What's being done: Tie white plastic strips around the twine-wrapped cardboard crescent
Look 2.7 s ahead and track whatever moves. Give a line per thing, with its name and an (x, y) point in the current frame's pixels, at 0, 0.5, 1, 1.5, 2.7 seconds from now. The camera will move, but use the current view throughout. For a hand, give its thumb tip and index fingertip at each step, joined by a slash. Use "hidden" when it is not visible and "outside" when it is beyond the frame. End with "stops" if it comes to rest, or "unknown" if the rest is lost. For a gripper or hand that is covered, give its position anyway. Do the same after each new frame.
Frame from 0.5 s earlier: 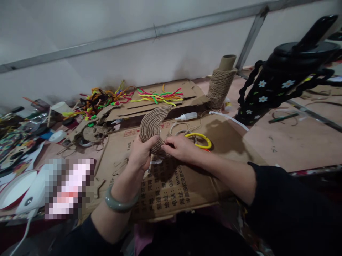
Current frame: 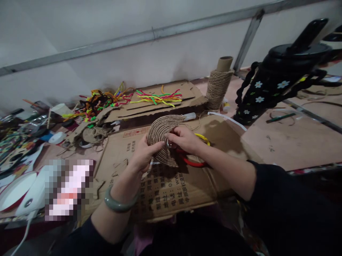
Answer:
twine-wrapped cardboard crescent: (158, 132) (157, 140) (161, 131) (156, 130) (160, 121)
left hand: (166, 142)/(160, 132) (154, 132)/(154, 134) (158, 134)/(158, 133) (155, 135)/(154, 131) (155, 135)/(152, 138)
right hand: (164, 135)/(169, 142) (163, 138)/(168, 144) (172, 121)/(175, 127) (172, 130)/(173, 132) (174, 120)/(179, 124)

